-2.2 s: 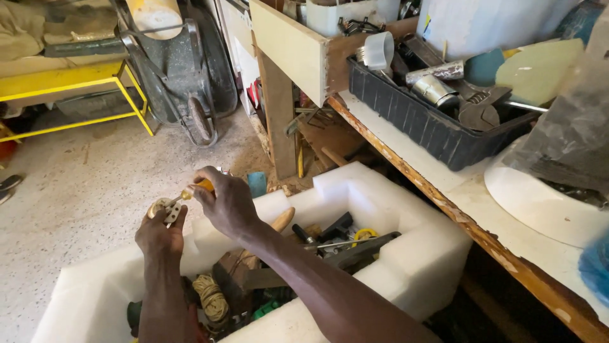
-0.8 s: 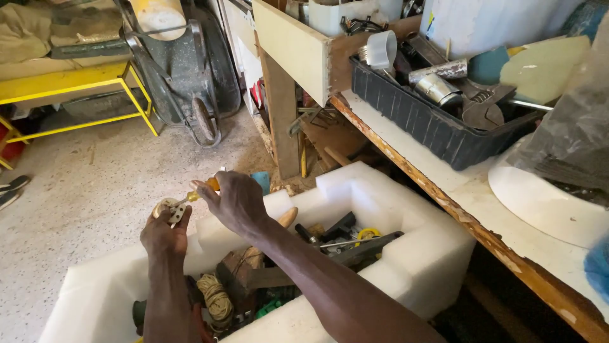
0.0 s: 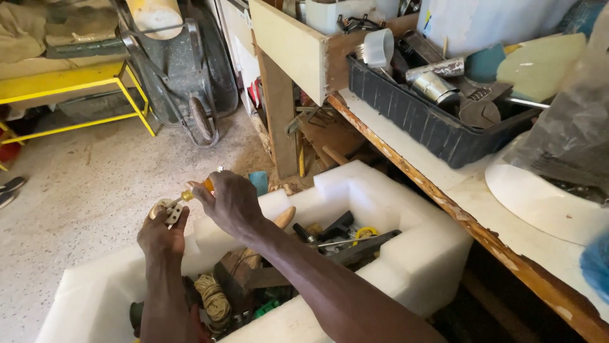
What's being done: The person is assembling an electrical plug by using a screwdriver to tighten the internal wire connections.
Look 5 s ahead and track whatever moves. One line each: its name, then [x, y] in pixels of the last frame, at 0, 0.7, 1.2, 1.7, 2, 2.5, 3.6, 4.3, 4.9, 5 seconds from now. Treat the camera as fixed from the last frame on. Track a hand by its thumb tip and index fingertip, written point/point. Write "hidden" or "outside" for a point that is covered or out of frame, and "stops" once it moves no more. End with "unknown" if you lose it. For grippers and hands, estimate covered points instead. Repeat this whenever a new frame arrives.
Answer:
yellow-handled screwdriver: [188, 194] [190, 193] [183, 194] [192, 197] [195, 198] [192, 195] [197, 189] [209, 175] [237, 165] [235, 165]
white electrical plug: [167, 212] [169, 211] [168, 210] [168, 210] [166, 211] [168, 209] [171, 207] [173, 197] [219, 203] [219, 206]
left hand: [157, 208]/[155, 206] [159, 206]/[155, 204] [158, 206]/[154, 205] [160, 206]/[153, 203] [159, 207]/[152, 204] [163, 206]/[155, 202] [161, 201]/[156, 198] [155, 191]/[163, 188] [230, 209]/[218, 196] [235, 214]/[221, 197]
right hand: [196, 187]/[210, 189] [195, 190]/[209, 185] [190, 190]/[196, 183] [198, 194]/[206, 193] [202, 188]/[213, 189] [198, 189]/[222, 187] [197, 187]/[211, 180] [217, 163]/[228, 163] [231, 137]/[242, 151] [227, 142]/[240, 155]

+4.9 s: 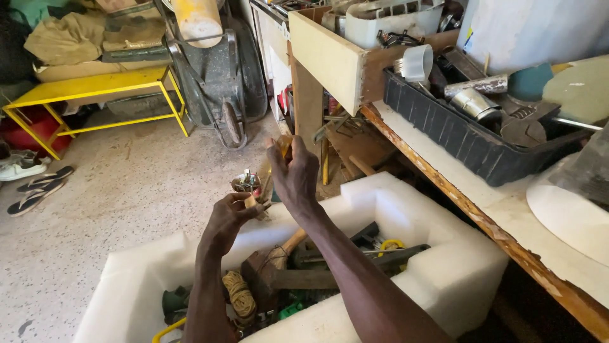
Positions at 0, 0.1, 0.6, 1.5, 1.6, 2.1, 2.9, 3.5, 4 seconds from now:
yellow-handled screwdriver: [273, 168] [271, 167] [261, 175] [241, 166] [246, 169] [250, 169] [237, 163] [240, 166] [240, 159]
white electrical plug: [252, 203] [252, 206] [244, 216] [248, 216] [249, 215] [255, 213] [257, 221] stops
left hand: [261, 209]/[249, 196] [265, 215]/[252, 198] [254, 225]/[246, 205] [257, 224]/[250, 202] [257, 224]/[250, 202] [259, 223]/[254, 203] [251, 212]/[250, 206] [234, 187]/[238, 183] [246, 165]/[243, 154]
right hand: [271, 141]/[279, 154] [266, 146]/[276, 159] [258, 151]/[267, 157] [229, 141]/[245, 147] [237, 140]/[250, 146] [244, 141]/[257, 144] [229, 158]/[227, 132] [236, 154]/[227, 131] [232, 151]/[233, 131]

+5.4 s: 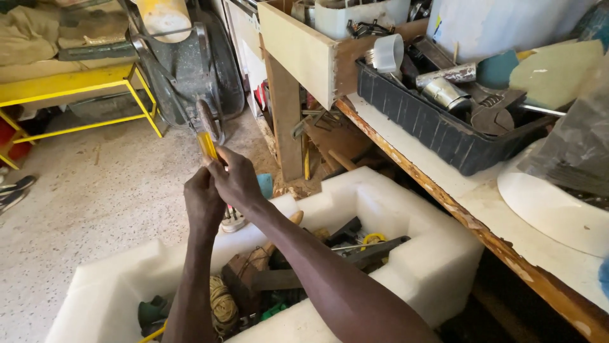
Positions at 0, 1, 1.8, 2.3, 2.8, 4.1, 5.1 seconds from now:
left hand: [217, 173]/[226, 176] [222, 175]/[229, 178] [220, 177]/[231, 179] [217, 180]/[221, 187] [219, 186]/[219, 192] [223, 207]/[227, 216] [224, 207]/[230, 212]
right hand: [207, 160]/[208, 152] [205, 161]/[215, 163] [202, 159]/[204, 162] [196, 166]/[203, 164] [204, 169]/[209, 167] [198, 178]/[205, 180] [201, 172]/[208, 156]

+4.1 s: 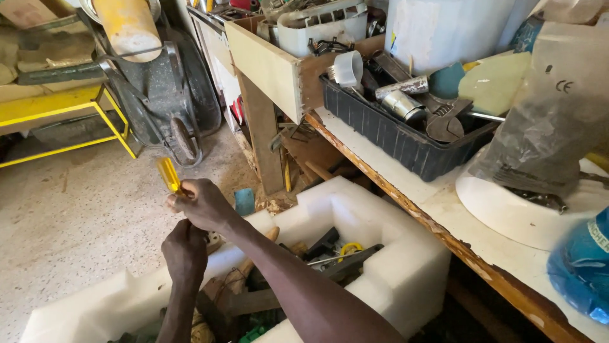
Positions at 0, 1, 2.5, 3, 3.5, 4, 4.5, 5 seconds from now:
yellow-handled screwdriver: [177, 191] [178, 187] [184, 201] stops
left hand: [196, 228]/[201, 236] [199, 228]/[205, 232] [203, 227]/[211, 229] [201, 231]/[209, 230] [201, 229]/[209, 230] [201, 228]/[206, 230] [202, 230]/[208, 231] [205, 225]/[213, 226]
right hand: [168, 201]/[176, 202] [171, 195]/[178, 179] [172, 188]/[171, 186] [172, 194]/[170, 189] [172, 193]/[177, 185] [169, 191]/[172, 188] [164, 187]/[169, 177] [158, 190]/[165, 178]

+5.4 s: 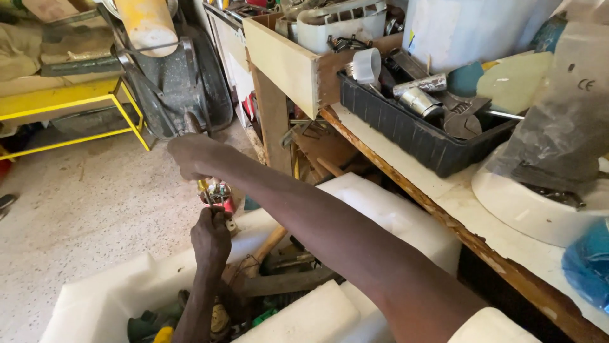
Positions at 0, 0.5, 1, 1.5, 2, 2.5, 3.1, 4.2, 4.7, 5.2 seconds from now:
yellow-handled screwdriver: [203, 185] [202, 188] [201, 187] [203, 186] [204, 186] [211, 190] [230, 210] hidden hidden hidden
white electrical plug: [230, 227] [230, 227] [230, 227] [219, 226] [218, 226] [198, 219] [188, 215] [175, 235] stops
left hand: [220, 214]/[226, 214] [221, 214]/[227, 213] [220, 213]/[227, 213] [238, 227]/[217, 215] [245, 227]/[214, 224] [223, 213]/[195, 216] [173, 209]/[183, 201] [148, 230]/[163, 224] stops
right hand: [187, 174]/[186, 161] [195, 178]/[195, 165] [188, 174]/[186, 160] [195, 168]/[195, 162] [196, 175]/[194, 162] [217, 183]/[215, 176] [239, 215]/[240, 211] [172, 208]/[188, 205] [187, 225]/[202, 219] [193, 230]/[202, 224]

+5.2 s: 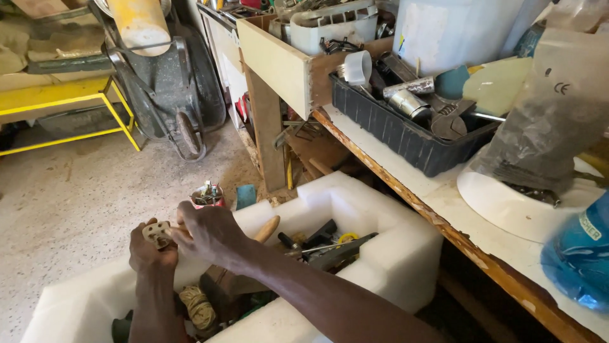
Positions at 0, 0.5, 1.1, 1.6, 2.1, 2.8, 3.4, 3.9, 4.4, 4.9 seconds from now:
yellow-handled screwdriver: hidden hidden hidden hidden hidden [185, 236] [198, 231] [208, 226] [221, 239] [209, 270]
white electrical plug: [157, 234] [153, 245] [159, 234] [158, 238] [160, 236] [160, 233] [164, 231] [156, 227] [120, 232] [103, 279]
left hand: [135, 227]/[147, 224] [143, 225]/[150, 218] [138, 227]/[154, 222] [135, 230]/[149, 230] [138, 229]/[153, 226] [136, 224]/[151, 220] [140, 225]/[153, 222] [135, 214]/[146, 221] [89, 219]/[108, 221] [66, 271]/[91, 256]
right hand: [177, 229]/[186, 224] [157, 225]/[166, 215] [170, 219]/[172, 200] [146, 213]/[160, 200] [175, 216]/[187, 209] [187, 239]/[192, 226] [192, 239]/[190, 230] [208, 236]/[214, 232] [220, 252]/[225, 239] [217, 279]/[215, 266]

